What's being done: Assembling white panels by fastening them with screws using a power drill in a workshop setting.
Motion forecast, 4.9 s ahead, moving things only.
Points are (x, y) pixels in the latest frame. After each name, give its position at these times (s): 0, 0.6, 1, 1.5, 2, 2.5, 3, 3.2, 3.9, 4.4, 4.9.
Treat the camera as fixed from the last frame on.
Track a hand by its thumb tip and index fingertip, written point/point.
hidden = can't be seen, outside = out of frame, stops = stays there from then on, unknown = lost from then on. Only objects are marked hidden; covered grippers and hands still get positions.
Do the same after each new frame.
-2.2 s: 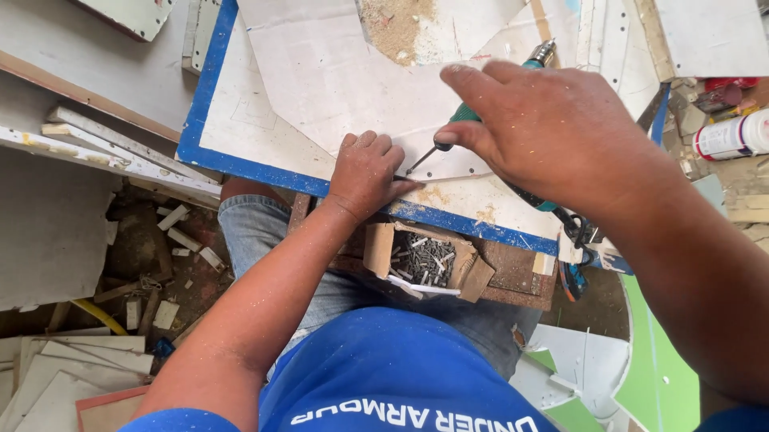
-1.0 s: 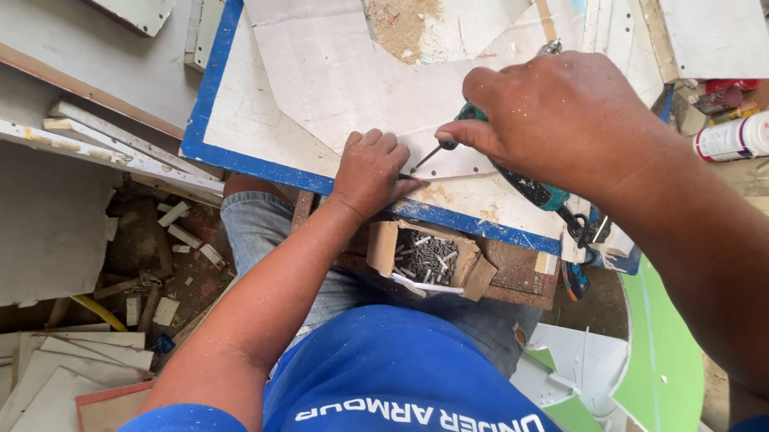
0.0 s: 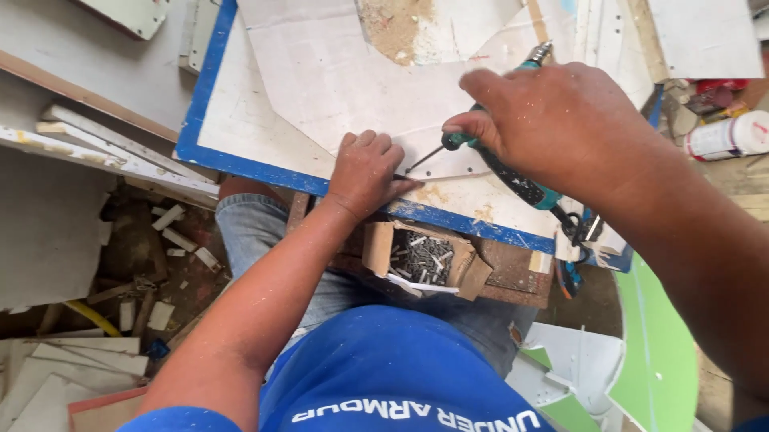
green-handled screwdriver: (454, 139) (444, 145) (445, 144) (452, 134) (448, 137) (448, 140) (450, 135) (445, 145) (450, 144) (438, 115) (471, 120)
left hand: (420, 185)/(391, 162) (421, 186)/(391, 163) (421, 184)/(391, 162) (421, 184)/(390, 162) (419, 184)/(391, 162) (418, 185)/(390, 162) (419, 186)/(388, 164) (419, 186)/(387, 165) (418, 185)/(390, 161) (451, 181)/(423, 130) (478, 134)/(466, 142)
right hand: (454, 122)/(478, 86) (445, 127)/(481, 120) (441, 130)/(485, 115) (479, 150)/(447, 114) (452, 120)/(494, 113) (438, 127)/(459, 88) (472, 135)/(457, 118) (437, 133)/(448, 63) (437, 133)/(459, 98) (402, 122)/(473, 109) (426, 139)/(409, 122)

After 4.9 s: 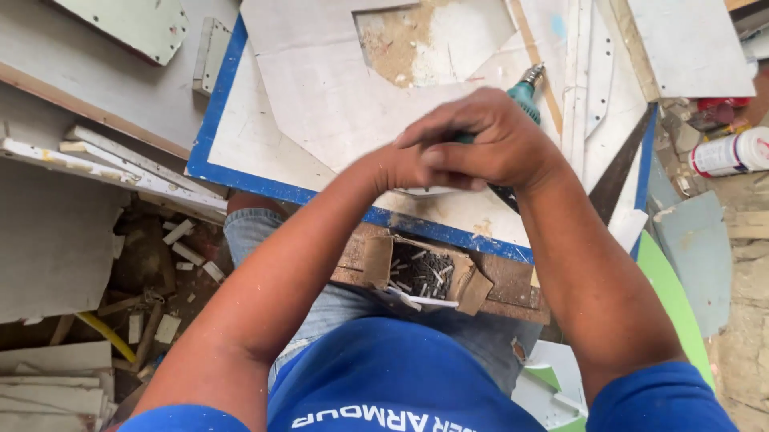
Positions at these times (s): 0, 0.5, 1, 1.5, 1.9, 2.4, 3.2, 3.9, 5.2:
green-handled screwdriver: (464, 139) (460, 151) (452, 149) (443, 145) (484, 156) (453, 153) (445, 149) (453, 161) hidden
left hand: (473, 152)/(462, 160) (482, 189)/(492, 168) (468, 170)/(453, 167) (456, 164)/(445, 160) (489, 192)/(489, 179) (470, 186)/(470, 188) (451, 153)/(439, 162) (461, 167)/(455, 172) (465, 161)/(459, 154)
right hand: (419, 157)/(403, 142) (430, 182)/(391, 158) (429, 106)/(395, 91) (437, 84)/(408, 71) (462, 97)/(424, 73) (427, 191)/(384, 173) (488, 74)/(458, 67) (421, 123)/(389, 105) (421, 138)/(383, 114)

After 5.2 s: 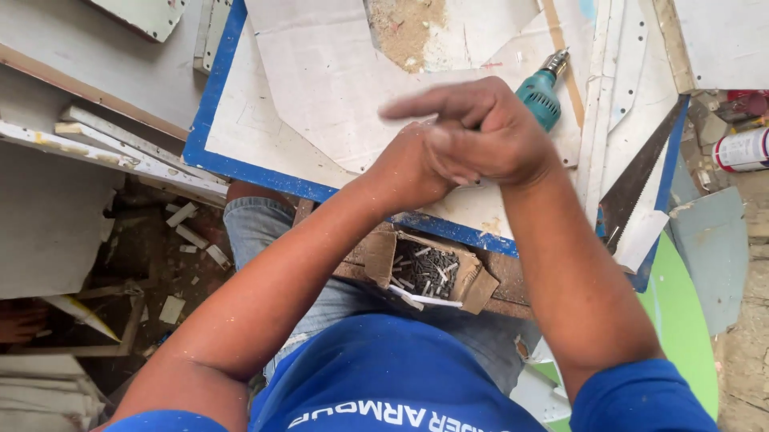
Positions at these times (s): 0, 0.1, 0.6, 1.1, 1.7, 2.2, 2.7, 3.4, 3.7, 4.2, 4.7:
green-handled screwdriver: hidden hidden hidden (468, 154) (500, 225) (507, 261) (491, 246) (475, 226) stops
teal power drill: (540, 103) (540, 103) (540, 103) (540, 103) (540, 103) (540, 103) (540, 103) (513, 146) (512, 136) (416, 174) (360, 181)
left hand: (475, 159)/(469, 151) (465, 155)/(453, 150) (457, 153)/(455, 144) (335, 154)/(355, 131) (315, 205)/(321, 201) (347, 168)/(351, 157) (347, 168)/(353, 159) (339, 169)/(353, 162) (340, 168)/(354, 160) (345, 163)/(355, 180) (344, 163)/(354, 183)
right hand: (428, 141)/(386, 112) (437, 75)/(414, 61) (411, 117)/(381, 92) (487, 97)/(471, 94) (519, 232)/(525, 217) (536, 259)/(533, 257) (518, 244)/(517, 242) (510, 203)/(544, 151) (526, 186)/(558, 124) (494, 177)/(507, 87) (462, 176)/(453, 90)

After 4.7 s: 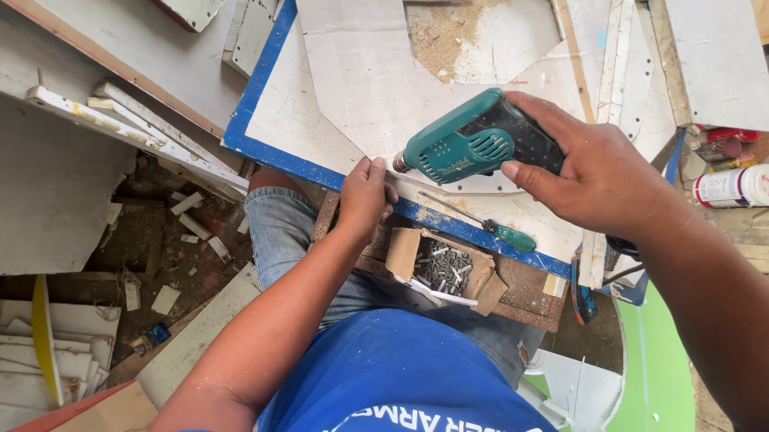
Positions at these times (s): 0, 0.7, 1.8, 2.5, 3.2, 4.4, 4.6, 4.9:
green-handled screwdriver: (493, 227) (493, 227) (493, 227) (493, 227) (493, 227) (526, 220) (532, 196) (530, 186)
teal power drill: (483, 144) (491, 171) (496, 139) (618, 140) (598, 140) (678, 134) stops
white C-shaped cut panel: (399, 101) (401, 111) (411, 93) (428, 98) (458, 100) stops
left hand: (378, 159)/(386, 178) (394, 183)/(402, 197) (392, 183)/(398, 201) (395, 181)/(399, 200) (346, 221)/(334, 203) (422, 177)/(419, 177) (419, 179)/(419, 180) (421, 187)/(421, 187)
right hand: (512, 170)/(507, 94) (517, 220)/(489, 139) (501, 202)/(475, 139) (629, 182)/(654, 124) (599, 168)/(593, 169) (513, 232)/(518, 219) (538, 212)/(537, 189) (537, 202)/(550, 173)

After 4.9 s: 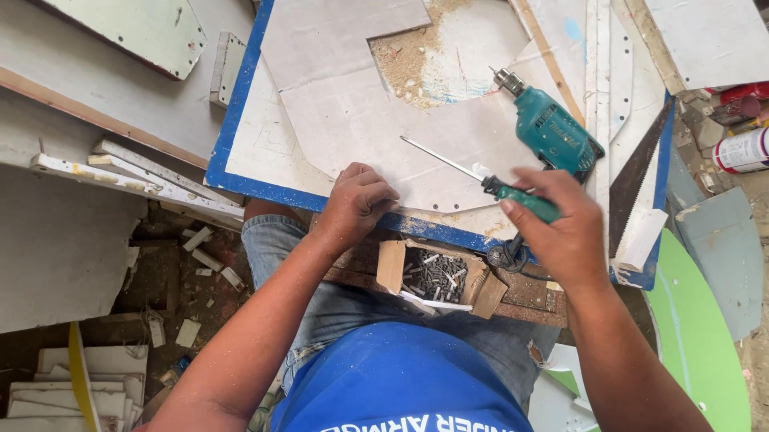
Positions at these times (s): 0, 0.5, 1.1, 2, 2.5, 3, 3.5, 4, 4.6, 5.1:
green-handled screwdriver: (495, 187) (477, 183) (440, 180) (419, 165) (421, 175) (422, 167) (439, 140) hidden hidden hidden
left hand: (397, 199)/(396, 199) (395, 200)/(389, 195) (397, 196)/(392, 194) (397, 194)/(395, 198) (398, 196)/(396, 200) (407, 193)/(402, 199) (463, 155)/(446, 140) (435, 144)/(422, 135) (370, 174)/(362, 171) (403, 159)/(394, 159)
right hand: (504, 202)/(512, 172) (490, 168)/(505, 164) (443, 189)/(442, 183) (433, 178)/(411, 124) (406, 164)/(454, 154) (447, 177)/(416, 134) (378, 168)/(406, 93) (378, 61)/(357, 48) (373, 88)/(342, 83) (400, 92)/(367, 68)

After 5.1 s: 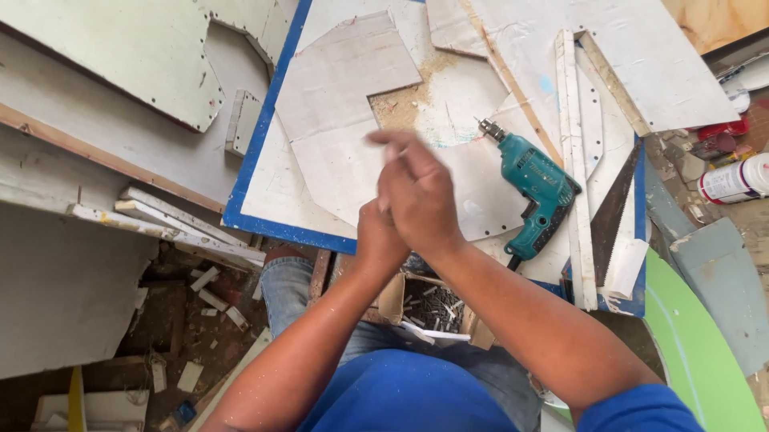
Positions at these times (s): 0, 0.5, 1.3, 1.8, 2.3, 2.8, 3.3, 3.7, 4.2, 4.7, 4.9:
green-handled screwdriver: hidden hidden (394, 239) (394, 216) (395, 194) hidden hidden hidden (399, 214) hidden hidden
left hand: (399, 206)/(391, 206) (413, 217)/(408, 225) (380, 212)/(379, 216) (394, 219)/(393, 222) (393, 195)/(392, 199) (443, 247)/(440, 242) (425, 214)/(415, 215) (427, 214)/(412, 213) (422, 216)/(410, 223) (408, 211)/(399, 216) (436, 227)/(427, 234)
right hand: (393, 154)/(366, 136) (396, 155)/(371, 138) (369, 284)/(337, 269) (358, 239)/(331, 241) (359, 203)/(328, 180) (364, 192)/(335, 189) (390, 159)/(362, 142) (422, 137)/(400, 123) (412, 148)/(389, 125) (374, 217)/(345, 204) (391, 165)/(361, 150)

